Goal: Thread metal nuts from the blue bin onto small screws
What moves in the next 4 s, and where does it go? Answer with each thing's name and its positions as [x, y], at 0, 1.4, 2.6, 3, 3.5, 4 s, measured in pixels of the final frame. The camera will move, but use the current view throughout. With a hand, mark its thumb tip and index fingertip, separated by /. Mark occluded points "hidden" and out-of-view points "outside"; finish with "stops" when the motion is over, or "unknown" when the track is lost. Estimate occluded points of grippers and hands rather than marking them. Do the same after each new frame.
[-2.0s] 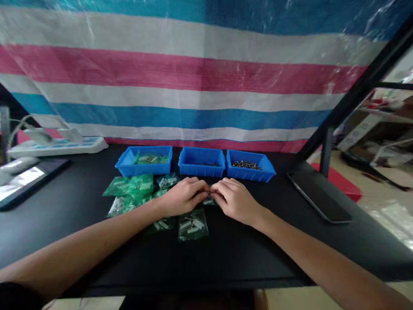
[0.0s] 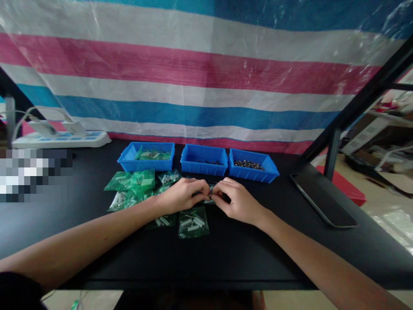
small metal screw with nut: [210, 194] [211, 197] [254, 157] hidden hidden hidden
left hand: [207, 196]/[206, 197] [209, 197]/[209, 198] [210, 192]/[212, 195] [209, 193]/[212, 195] [210, 192]/[217, 183] [208, 193]/[217, 186]
right hand: [214, 197]/[216, 200] [212, 198]/[215, 199] [257, 158]/[255, 159] [256, 160]/[255, 162] [237, 170]/[235, 174] [218, 194]/[214, 192]

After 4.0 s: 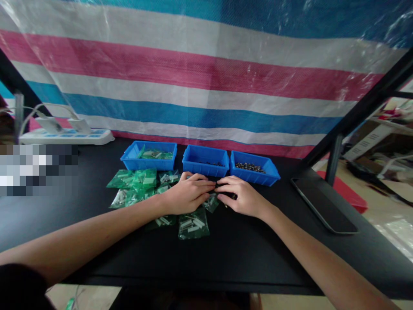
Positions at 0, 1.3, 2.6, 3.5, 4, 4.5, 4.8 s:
small green bag of parts: [212, 202] [211, 203] [209, 214] stops
left hand: [209, 194]/[218, 187] [210, 195]/[216, 187] [212, 196]/[209, 200] [210, 195]/[210, 198] stops
right hand: [219, 195]/[215, 193] [218, 195]/[215, 202] [213, 199]/[213, 198] stops

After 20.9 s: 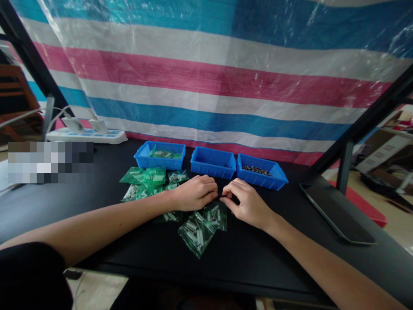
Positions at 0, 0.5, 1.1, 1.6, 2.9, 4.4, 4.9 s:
small dark screw: hidden hidden hidden hidden [208, 168] [221, 199] [220, 197]
left hand: [218, 194]/[215, 198] [219, 195]/[214, 198] [218, 195]/[213, 199] [206, 165]/[206, 176] [202, 159]/[208, 168] [218, 202]/[219, 201] [219, 201]/[220, 196]
right hand: [223, 197]/[225, 199] [223, 198]/[225, 200] [223, 198]/[226, 199] [226, 197]/[228, 197] [230, 193]/[229, 196] [227, 196]/[223, 202] [225, 197]/[223, 202]

